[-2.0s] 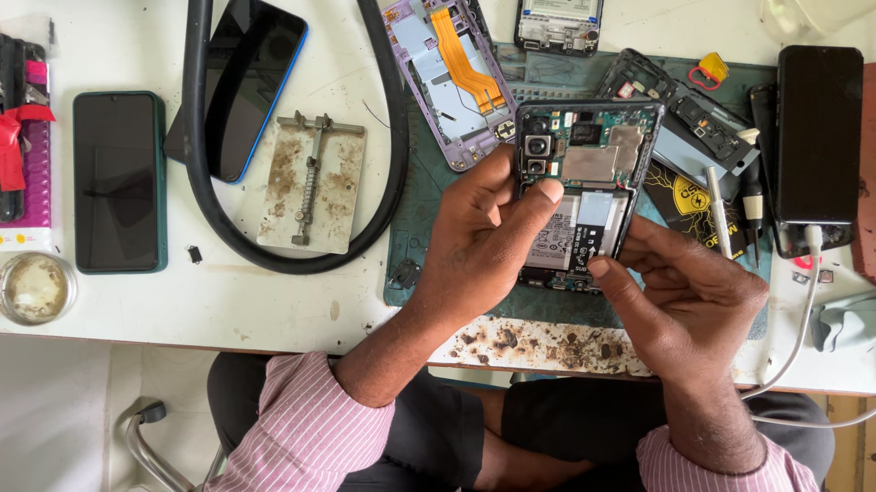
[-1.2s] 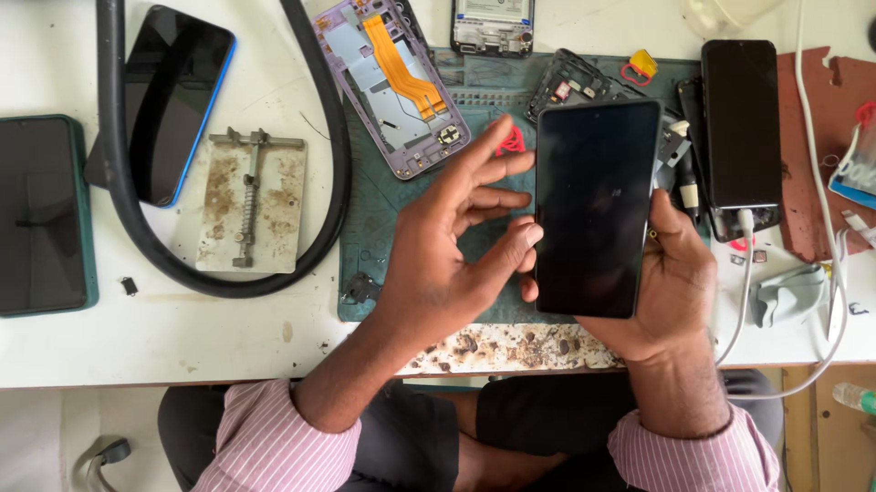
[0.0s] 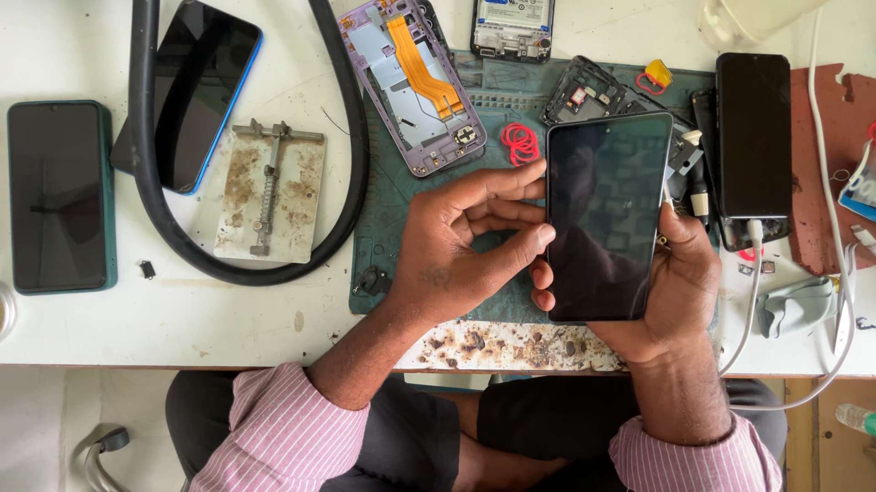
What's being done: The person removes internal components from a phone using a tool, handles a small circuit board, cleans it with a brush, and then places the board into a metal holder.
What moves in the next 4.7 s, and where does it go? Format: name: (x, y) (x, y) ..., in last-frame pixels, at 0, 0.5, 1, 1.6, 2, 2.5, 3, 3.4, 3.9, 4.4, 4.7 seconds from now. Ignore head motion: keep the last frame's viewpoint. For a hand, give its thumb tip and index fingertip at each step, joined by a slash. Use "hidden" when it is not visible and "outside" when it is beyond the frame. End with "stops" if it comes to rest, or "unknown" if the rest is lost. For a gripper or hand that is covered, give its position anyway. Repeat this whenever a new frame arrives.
black smartphone with back cover removed: (605, 217) (601, 216) (603, 215) (604, 214) (602, 214) (600, 214) (601, 230) (597, 231) (597, 232) (594, 233) (588, 229)
left hand: (542, 233)/(546, 164) (518, 236)/(548, 158) (511, 241)/(550, 157) (510, 242)/(553, 157) (506, 243)/(553, 156) (509, 242)/(554, 160) (538, 215)/(540, 167) stops
right hand: (675, 205)/(569, 191) (669, 193)/(567, 192) (672, 195)/(570, 190) (674, 198)/(573, 188) (675, 199)/(571, 188) (676, 199)/(565, 190) (653, 194)/(563, 190) (646, 201)/(571, 188) stops

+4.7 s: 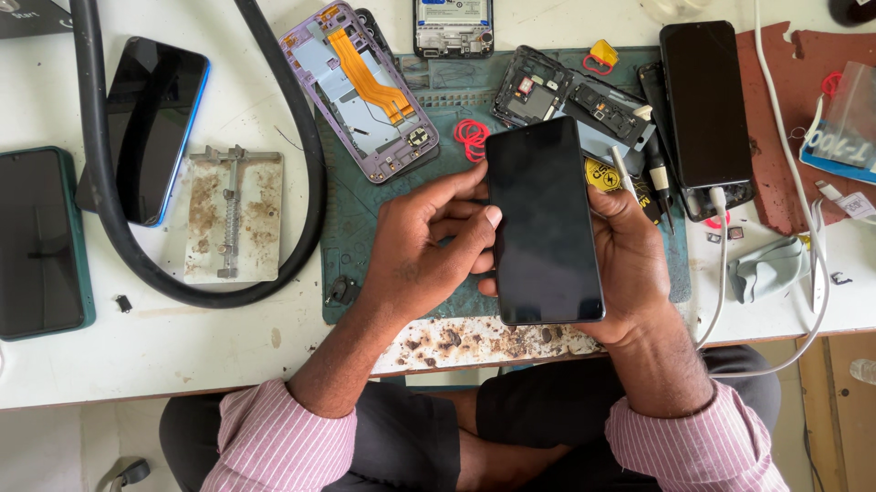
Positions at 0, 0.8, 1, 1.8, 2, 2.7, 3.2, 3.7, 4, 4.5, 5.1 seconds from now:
black smartphone with back cover removed: (543, 220) (541, 207) (543, 209) (517, 219) (518, 221) (551, 220) (574, 245) (490, 188) (478, 186) (477, 186) (455, 197)
left hand: (492, 218)/(490, 169) (488, 216)/(475, 143) (496, 215)/(479, 138) (505, 244)/(514, 215) (508, 245)/(513, 226) (528, 280)/(538, 227) (544, 297)/(561, 241) (481, 214)/(485, 186) (463, 192)/(471, 194) (461, 195)/(473, 189) (433, 190)/(453, 178)
right hand: (598, 188)/(516, 181) (607, 185)/(517, 185) (611, 199)/(514, 192) (533, 241)/(544, 219) (521, 241)/(528, 221) (547, 254)/(562, 234) (573, 281)/(579, 264) (533, 246)/(547, 186) (523, 246)/(530, 198) (521, 245)/(531, 199) (507, 268)/(518, 211)

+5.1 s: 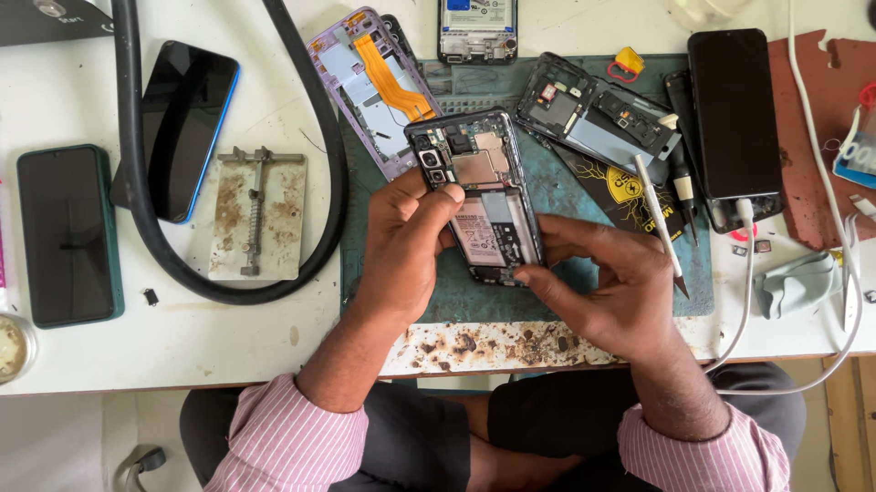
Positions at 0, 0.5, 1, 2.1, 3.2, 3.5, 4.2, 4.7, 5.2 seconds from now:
black smartphone with back cover removed: (478, 198) (493, 179) (573, 164) (602, 45) (601, 49) (601, 49) (596, 23) outside (606, 78)
white pen-shaped craft knife: (661, 223) (661, 223) (661, 223) (661, 223) (656, 234) (648, 222) (659, 255) stops
left hand: (455, 191)/(476, 179) (467, 187)/(491, 179) (495, 201)/(505, 150) (411, 239)/(413, 229) (466, 187)/(462, 164) (466, 190)/(462, 166) (457, 189)/(457, 170) stops
right hand: (526, 271)/(539, 214) (524, 260)/(559, 180) (576, 230)/(632, 130) (598, 109)/(645, 38) (647, 248)/(665, 237) (645, 238)/(669, 216) (597, 84)/outside outside (618, 136)/(690, 71)

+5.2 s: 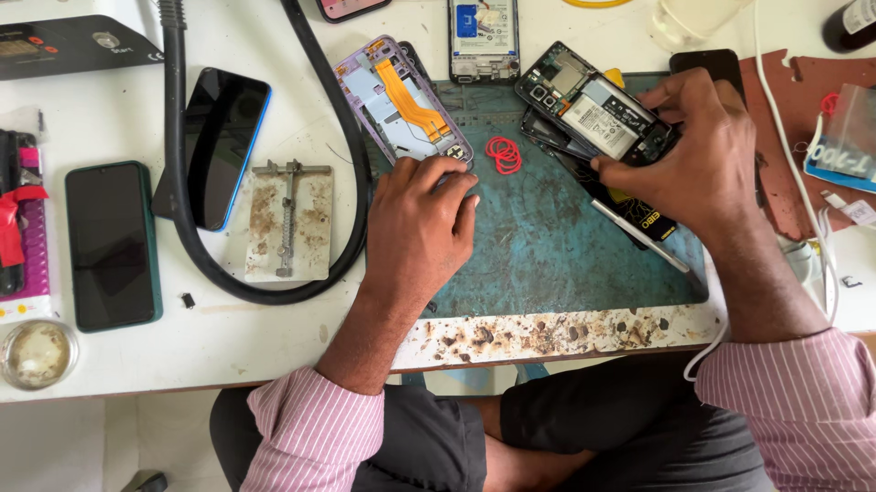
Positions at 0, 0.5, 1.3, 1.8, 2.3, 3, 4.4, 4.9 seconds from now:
black smartphone with back cover removed: (594, 109) (587, 114) (693, 64) (635, 95) (614, 100) stops
small blue circuit board: hidden hidden (529, 153) (506, 158) (479, 163) (505, 195) (544, 216) (542, 217)
white pen-shaped craft knife: (645, 239) (645, 239) (645, 239) (645, 239) (645, 239) (666, 222) (679, 226) (679, 226)
left hand: (472, 199)/(470, 182) (507, 209)/(494, 180) (540, 164)/(511, 162) (522, 155)/(497, 159) (459, 168)/(452, 168) (480, 190)/(479, 199) (543, 229)/(544, 192) (537, 235)/(537, 198)
right hand: (607, 158)/(661, 103) (590, 175)/(634, 82) (736, 94)/(695, 79) (643, 123)/(635, 110) (631, 136)/(665, 113) (633, 228)/(639, 202) (571, 218)/(570, 201) outside

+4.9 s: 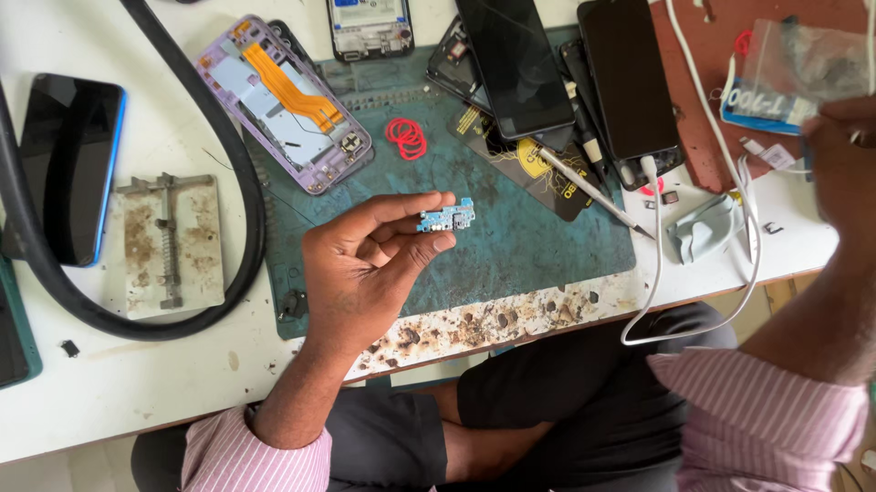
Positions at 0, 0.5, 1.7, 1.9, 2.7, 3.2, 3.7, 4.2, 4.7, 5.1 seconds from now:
small blue circuit board: (446, 217) (458, 230) (456, 250) (455, 247) (457, 239) (456, 238) (443, 235) (456, 221) (439, 205) (444, 212)
blue toothbrush: hidden hidden outside outside hidden hidden hidden hidden (521, 181) (529, 174)
blue and white T-7000 glue tube: (772, 108) (772, 108) (779, 107) (807, 130) (739, 124) stops
clear plastic bag: (808, 66) (808, 66) outside outside outside outside outside outside hidden hidden
left hand: (444, 237)/(437, 197) (455, 250)/(451, 208) (450, 270)/(446, 229) (449, 268)/(445, 227) (451, 261)/(447, 219) (449, 255)/(447, 215) (452, 259)/(447, 219) (450, 242)/(445, 205) (443, 228)/(433, 186) (439, 223)/(434, 186)
right hand: (813, 130)/(820, 123) (734, 124)/(742, 115) outside outside outside outside unknown

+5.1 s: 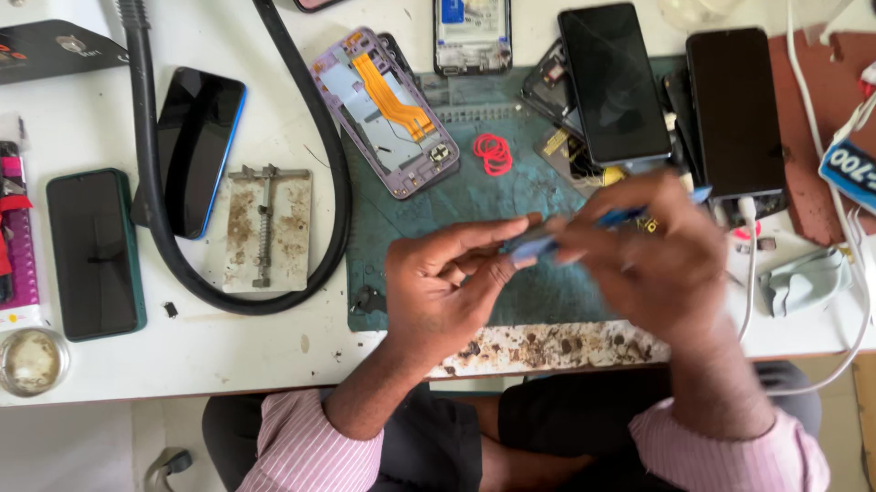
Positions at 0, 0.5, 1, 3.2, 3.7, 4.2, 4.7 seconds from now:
small blue circuit board: (523, 246) (521, 248) (526, 263) (472, 244) stops
blue toothbrush: (616, 219) (630, 216) (609, 229) (625, 295) (625, 295) (625, 295) (621, 248)
left hand: (516, 256)/(518, 221) (528, 260)/(528, 226) (526, 261)/(527, 230) (780, 491)/(738, 392) outside (559, 439)/(596, 436) (468, 246)/(456, 240)
right hand: (569, 236)/(569, 217) (565, 250)/(563, 243) (569, 248)/(572, 243) outside/(573, 5) outside unknown

